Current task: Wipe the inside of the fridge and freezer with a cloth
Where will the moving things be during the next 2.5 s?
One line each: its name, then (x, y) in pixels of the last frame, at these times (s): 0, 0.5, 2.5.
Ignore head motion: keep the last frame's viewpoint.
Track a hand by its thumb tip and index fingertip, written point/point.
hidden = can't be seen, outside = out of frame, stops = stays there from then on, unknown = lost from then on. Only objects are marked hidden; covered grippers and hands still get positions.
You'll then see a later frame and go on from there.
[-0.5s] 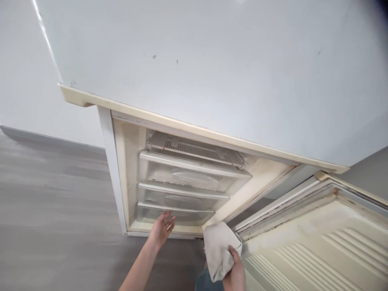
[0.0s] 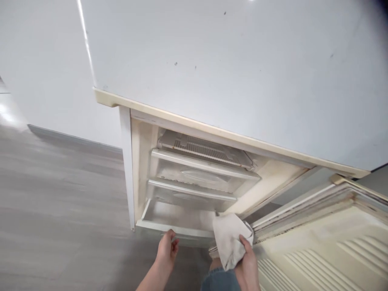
white cleaning cloth: (231, 238) (180, 223) hidden
left hand: (174, 233)/(172, 234) (176, 243)/(173, 246) (179, 261)/(180, 257)
right hand: (238, 235)/(234, 229) (182, 214)/(182, 217) (168, 208)/(167, 207)

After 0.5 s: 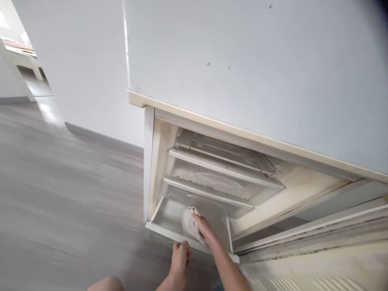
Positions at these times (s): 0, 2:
left hand: (187, 243)/(184, 245) (190, 261)/(191, 258)
right hand: (194, 214)/(194, 218) (180, 207)/(179, 205)

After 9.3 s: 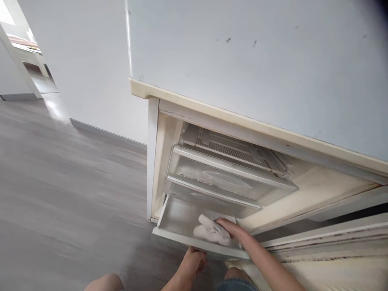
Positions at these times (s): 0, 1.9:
white cleaning cloth: (212, 231) (209, 252)
left hand: (206, 258)/(203, 249) (196, 286)/(192, 283)
right hand: (214, 227)/(211, 235) (205, 253)/(204, 251)

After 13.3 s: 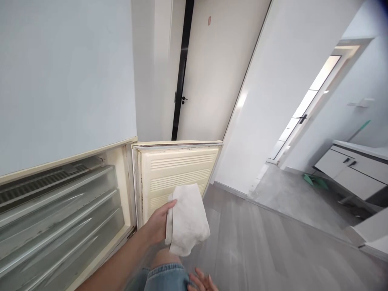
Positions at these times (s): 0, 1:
white cleaning cloth: (188, 218) (189, 235)
left hand: (179, 202)/(191, 207) (185, 213)/(194, 215)

